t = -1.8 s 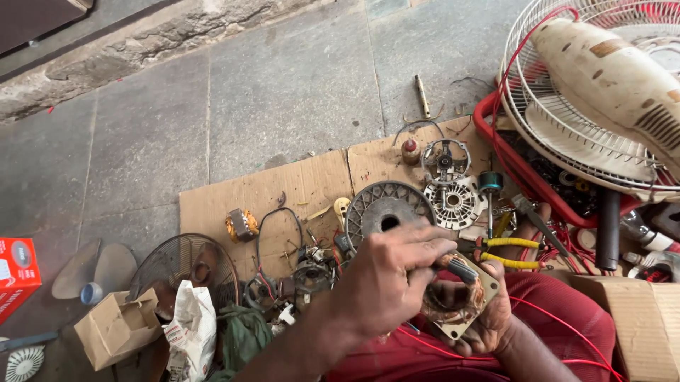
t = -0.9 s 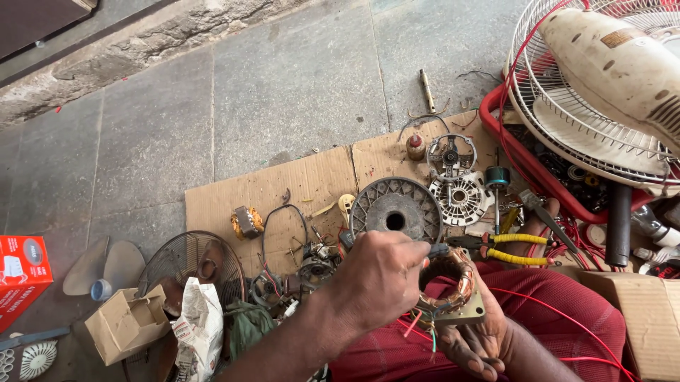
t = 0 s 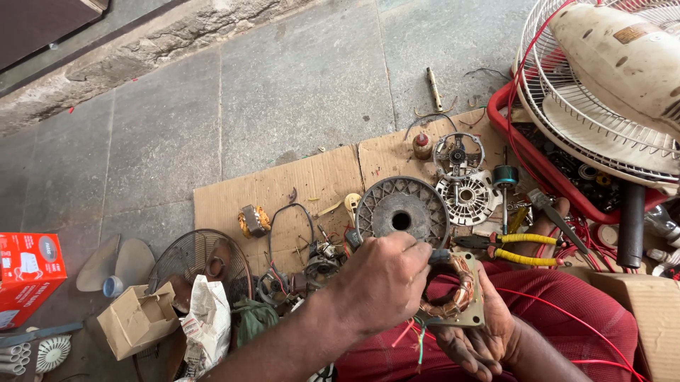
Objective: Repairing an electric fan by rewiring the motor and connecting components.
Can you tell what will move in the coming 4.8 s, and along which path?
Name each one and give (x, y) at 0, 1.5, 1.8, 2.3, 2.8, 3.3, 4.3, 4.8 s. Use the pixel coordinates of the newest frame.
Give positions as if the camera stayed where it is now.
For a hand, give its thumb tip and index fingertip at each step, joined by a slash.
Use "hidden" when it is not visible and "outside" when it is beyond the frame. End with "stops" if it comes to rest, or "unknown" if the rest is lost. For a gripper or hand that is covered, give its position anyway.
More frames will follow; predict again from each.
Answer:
copper-wound motor stator with square steel core and lead wires: (449, 289) (450, 295) (463, 293) (458, 282) (461, 287) (456, 283) (439, 273) (454, 292)
left hand: (424, 266)/(423, 260) (408, 238)/(417, 232) (357, 258)/(362, 248) (367, 291)/(367, 267) (366, 279)/(368, 268) (448, 323)/(432, 291) (439, 338)/(400, 272) (475, 362)/(446, 268)
right hand: (479, 259)/(434, 323) (480, 253)/(426, 304) (507, 289)/(446, 276) (500, 293)/(453, 266) (497, 315)/(446, 259) (486, 316)/(445, 259) (475, 279)/(427, 271) (487, 263)/(435, 274)

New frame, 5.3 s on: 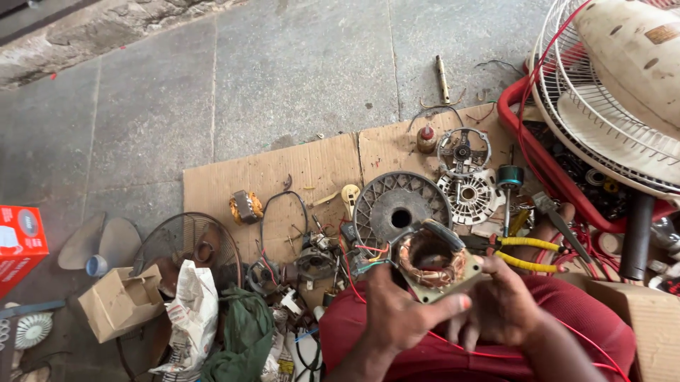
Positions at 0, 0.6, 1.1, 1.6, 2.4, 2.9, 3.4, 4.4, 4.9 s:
copper-wound motor stator with square steel core and lead wires: (433, 262) (443, 230) (440, 247) (435, 264) (443, 248) (443, 238) (444, 225) (444, 216) (441, 215)
left hand: (462, 298)/(443, 251) (437, 254)/(440, 209) (461, 272)/(427, 217) (437, 283)/(428, 221) (419, 269)/(433, 207) (434, 255)/(437, 198) (433, 252)/(430, 190) (439, 253)/(430, 187) (438, 252)/(428, 187)
right hand: (488, 255)/(435, 288) (449, 257)/(462, 205) (467, 268)/(466, 239) (467, 283)/(464, 256) (456, 296)/(478, 243) (484, 284)/(478, 258) (498, 252)/(488, 236) (518, 222)/(496, 213) (514, 217)/(490, 207)

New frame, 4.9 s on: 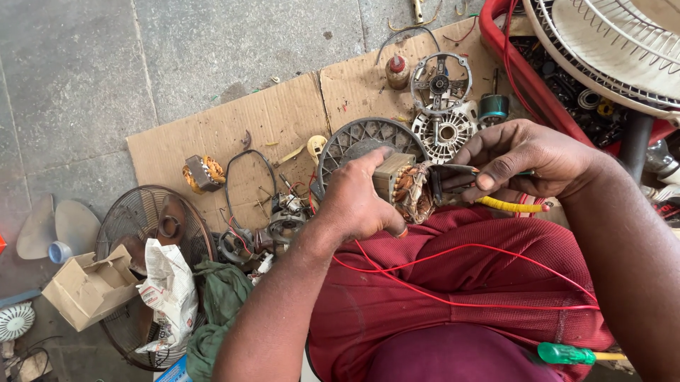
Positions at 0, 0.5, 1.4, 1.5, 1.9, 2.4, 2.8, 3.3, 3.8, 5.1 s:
copper-wound motor stator with square steel core and lead wires: (403, 186) (396, 181) (387, 177) (383, 178) (384, 173) (408, 158) (412, 159) (411, 174) (396, 174) (366, 176)
left hand: (401, 231)/(385, 150) (394, 222)/(385, 151) (377, 213)/(374, 147) (376, 214)/(371, 148) (383, 208)/(370, 143) (430, 195)/(387, 137) (442, 191)/(384, 139) (445, 211)/(381, 153) (431, 218)/(357, 150) (382, 218)/(349, 149)
right hand: (486, 181)/(459, 168) (455, 161)/(436, 154) (429, 188)/(416, 163) (426, 187)/(414, 162) (426, 177)/(418, 155) (453, 150)/(442, 137) (456, 146)/(444, 135) (456, 153)/(444, 146) (443, 156)/(432, 144) (387, 143)/(396, 129)

